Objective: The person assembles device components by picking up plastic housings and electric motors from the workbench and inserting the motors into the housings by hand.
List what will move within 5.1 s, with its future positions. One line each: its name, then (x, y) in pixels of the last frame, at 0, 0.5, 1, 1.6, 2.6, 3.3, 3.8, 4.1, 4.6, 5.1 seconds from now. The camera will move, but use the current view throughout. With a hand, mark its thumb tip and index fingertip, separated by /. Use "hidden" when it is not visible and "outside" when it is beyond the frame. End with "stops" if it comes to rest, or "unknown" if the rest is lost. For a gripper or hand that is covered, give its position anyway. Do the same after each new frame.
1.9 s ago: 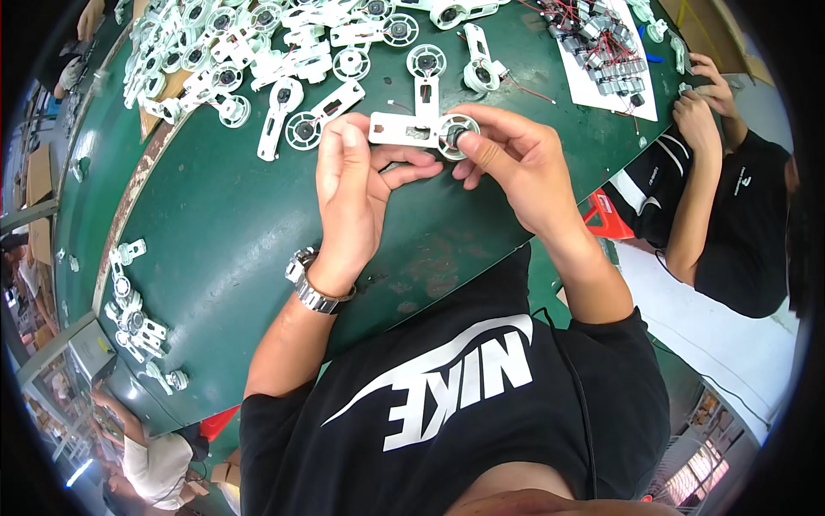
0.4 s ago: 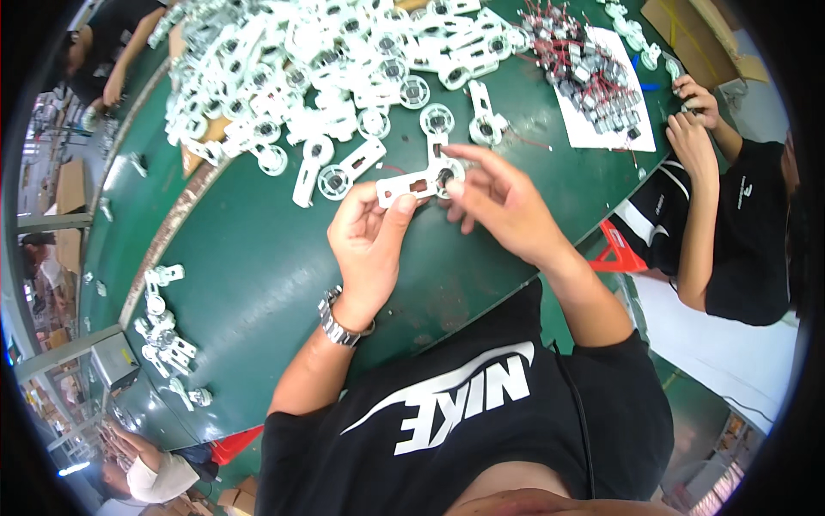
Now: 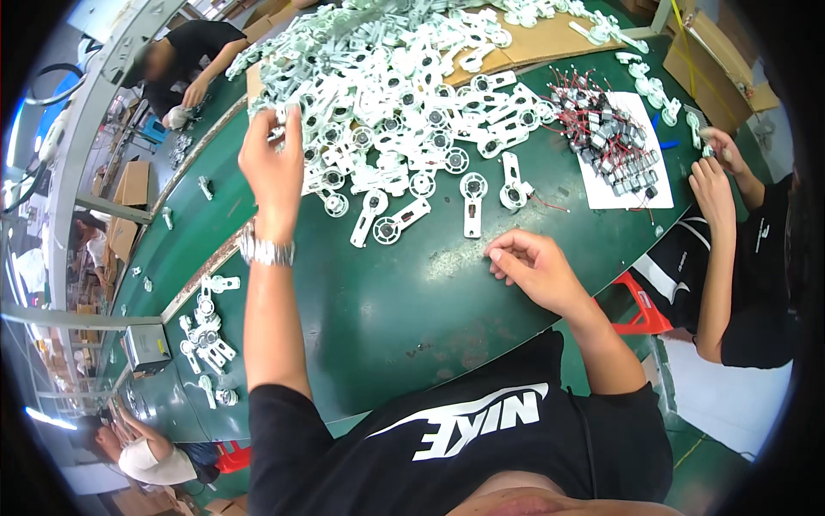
white plastic fan housing: hidden hidden hidden hidden hidden hidden hidden hidden (463, 29) (456, 251)
left hand: (297, 112)/(282, 116) (403, 263)/(414, 252) (324, 476)/(300, 475) (341, 407)/(304, 401) (329, 285)/(287, 293) (367, 140)/(391, 131) (480, 47)/(482, 42) (518, 52)/(504, 33) (484, 30)/(458, 8) (481, 248)/(475, 253)
right hand: (494, 252)/(490, 257) (503, 254)/(498, 256) (506, 253)/(503, 253) (496, 254)/(494, 252) (509, 252)/(509, 249) (517, 263)/(514, 261) (516, 268)/(512, 264) (518, 263)/(516, 260) (570, 240)/(568, 233) (611, 186)/(626, 181)

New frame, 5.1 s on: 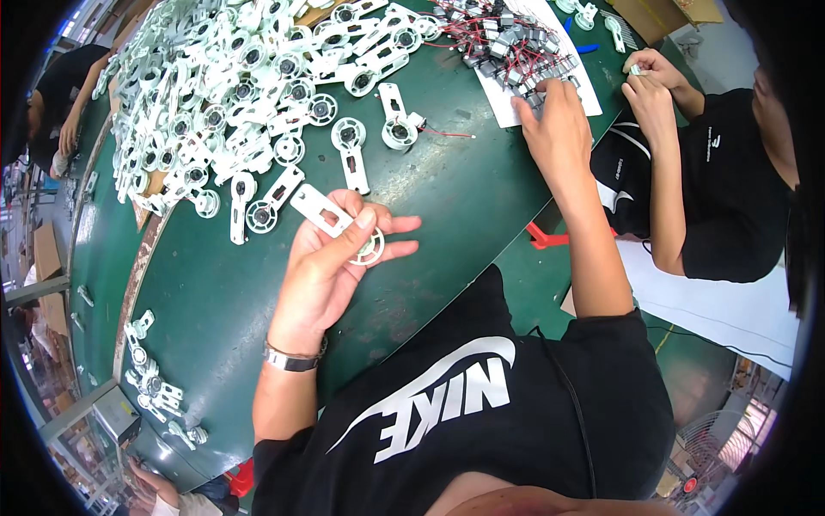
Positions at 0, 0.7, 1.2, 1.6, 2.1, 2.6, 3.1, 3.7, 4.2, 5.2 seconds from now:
white plastic fan housing: (339, 224) (286, 194) (337, 204) (337, 203) (339, 203) (336, 205) (338, 199) (338, 200) (337, 202) (352, 217)
small motor with red wires: hidden (555, 93) hidden hidden hidden hidden hidden (362, 208) (363, 212) (378, 214)
left hand: (368, 212)/(364, 219) (266, 180)/(317, 156) (310, 193)/(353, 176) (311, 194)/(357, 175) (319, 195)/(360, 175) (317, 196)/(358, 176) (328, 203)/(350, 170) (331, 202)/(335, 169) (336, 205)/(344, 177) (347, 225)/(360, 186)
right hand: (524, 100)/(542, 92) (561, 69)/(551, 81) (407, 221)/(410, 216) (376, 223)/(379, 218) (372, 235)/(376, 234) (374, 226)/(372, 222) (367, 219)/(368, 210) (383, 218)/(360, 195) (382, 220)/(367, 200) (368, 216)/(372, 203)

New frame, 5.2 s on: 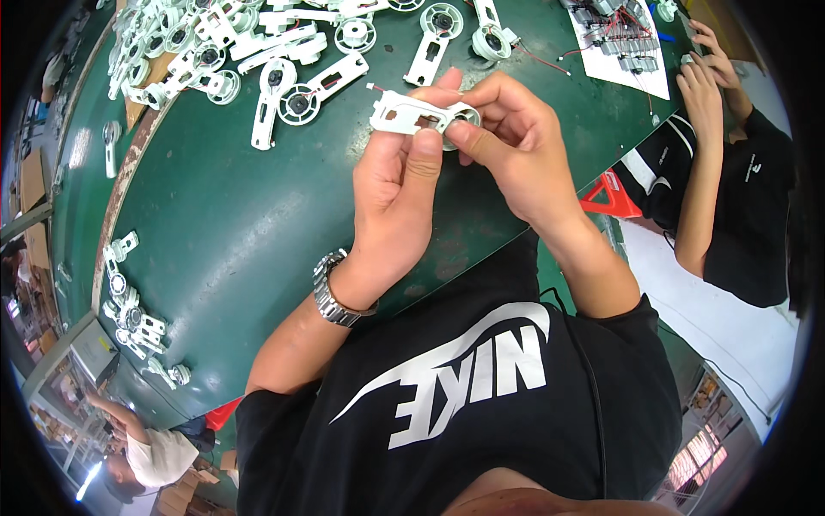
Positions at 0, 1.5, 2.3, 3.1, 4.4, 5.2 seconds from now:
white plastic fan housing: hidden hidden hidden outside (418, 116) (416, 121)
left hand: (431, 126)/(446, 84) outside outside outside (398, 111)/(418, 99) (405, 116)/(422, 106)
right hand: (443, 124)/(448, 110) (537, 73)/(537, 48) (507, 37)/(500, 31) (499, 50)/(495, 43) (475, 118)/(474, 111) (456, 129)/(459, 120)

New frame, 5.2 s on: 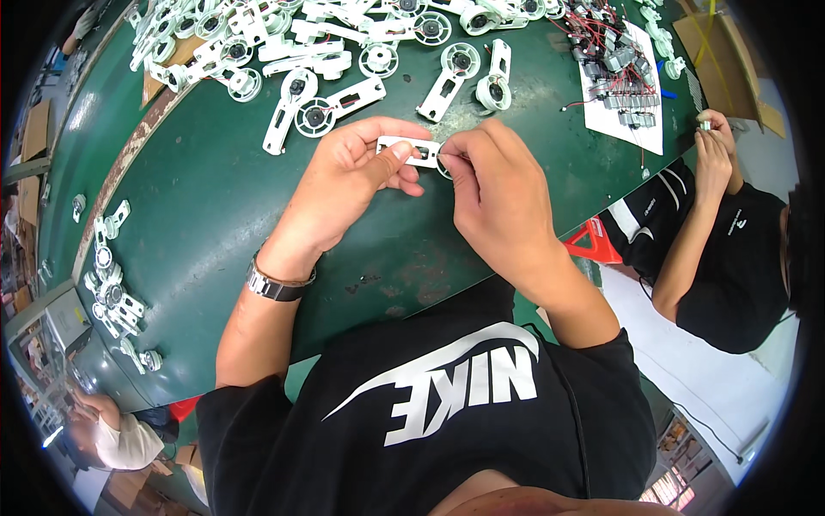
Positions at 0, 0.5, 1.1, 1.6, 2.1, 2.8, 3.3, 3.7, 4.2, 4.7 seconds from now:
white plastic fan housing: (420, 152) (428, 154) (424, 156) (512, 165) (548, 208) (477, 162) (408, 163) (397, 158) (391, 171) (399, 171)
small motor with red wires: hidden hidden (469, 197) (500, 185) (534, 172) (489, 171) (455, 171) (425, 181) (421, 168) (432, 164)
left hand: (411, 146)/(428, 139) (413, 147)/(428, 137) (409, 152)/(421, 140) (466, 229)/(468, 213) (472, 248)/(471, 224) (439, 201)/(461, 164) (392, 166)/(381, 143) (379, 163)/(370, 146) (379, 173)/(372, 155) (374, 171)/(379, 159)
right hand: (456, 164)/(461, 157) (472, 189)/(485, 128) (464, 208)/(479, 184) (495, 178)/(510, 145) (508, 168)/(546, 160) (471, 174)/(503, 115) (447, 185)/(451, 151) (434, 196)/(432, 160) (433, 183)/(423, 155) (433, 181)/(428, 155)

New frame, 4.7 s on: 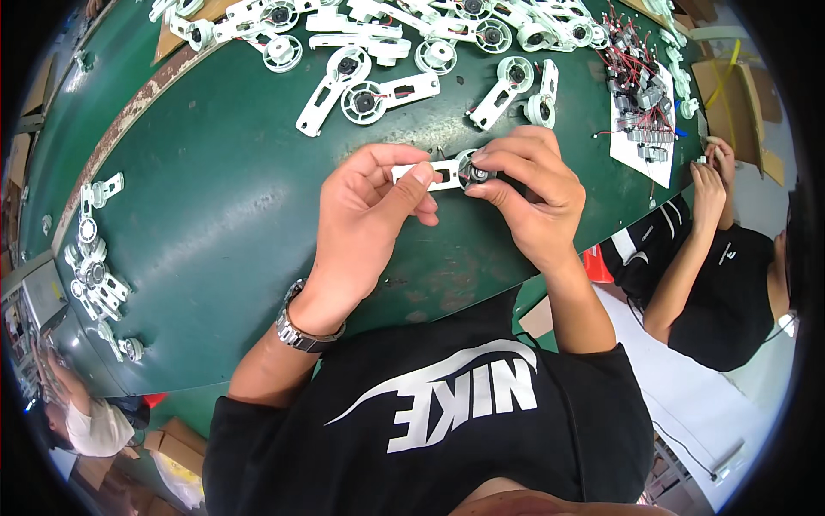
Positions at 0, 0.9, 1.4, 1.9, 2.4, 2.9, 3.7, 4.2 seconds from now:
white plastic fan housing: (445, 173) (443, 177) (450, 175) (449, 178) (442, 169) (459, 179) (455, 175) (471, 171)
small motor with red wires: (480, 172) (477, 179) (480, 176) (479, 177) (473, 167) (489, 174) (485, 168) (499, 164)
left hand: (420, 170)/(423, 157) (430, 172)/(432, 159) (432, 175)/(438, 157) (436, 182)/(441, 165) (424, 168)/(429, 150) (444, 186)/(449, 167) (439, 183)/(441, 161) (451, 184)/(454, 157)
right hand: (474, 189)/(477, 162) (472, 196)/(474, 171) (479, 189)/(484, 153) (477, 191)/(472, 154) (476, 167)/(466, 141) (480, 172)/(473, 153) (471, 183)/(476, 144) (490, 167)/(489, 144)

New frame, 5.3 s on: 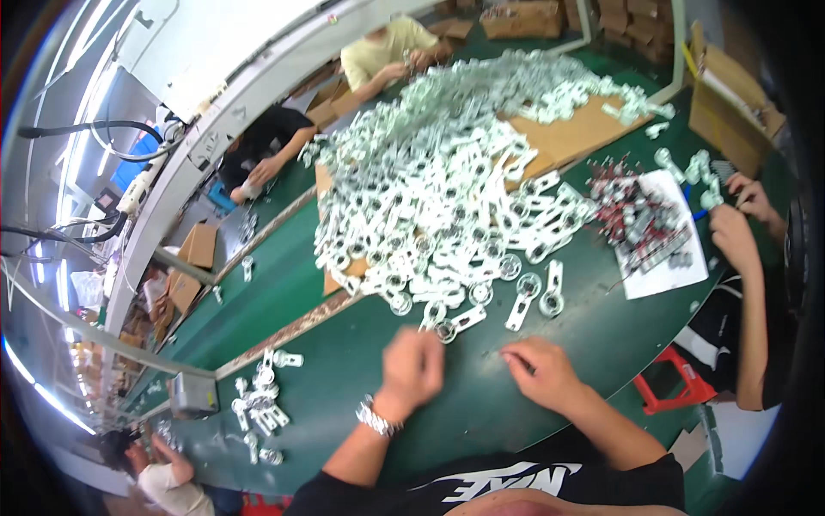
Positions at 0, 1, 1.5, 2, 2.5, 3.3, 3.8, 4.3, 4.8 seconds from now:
left hand: (431, 342)/(431, 335) (483, 357)/(485, 349) (466, 340)/(464, 332) (469, 365)/(469, 353) (487, 362)/(490, 356) (534, 318)/(532, 302) (489, 350)/(488, 343) (468, 365)/(472, 360) (462, 371)/(468, 365)
right hand: (510, 360)/(507, 353) (492, 334)/(494, 329) (473, 333)/(481, 325) (462, 347)/(466, 334) (517, 349)/(510, 340) (542, 293)/(535, 284) (530, 343)/(527, 332) (528, 336)/(527, 329) (555, 103)/(559, 101)

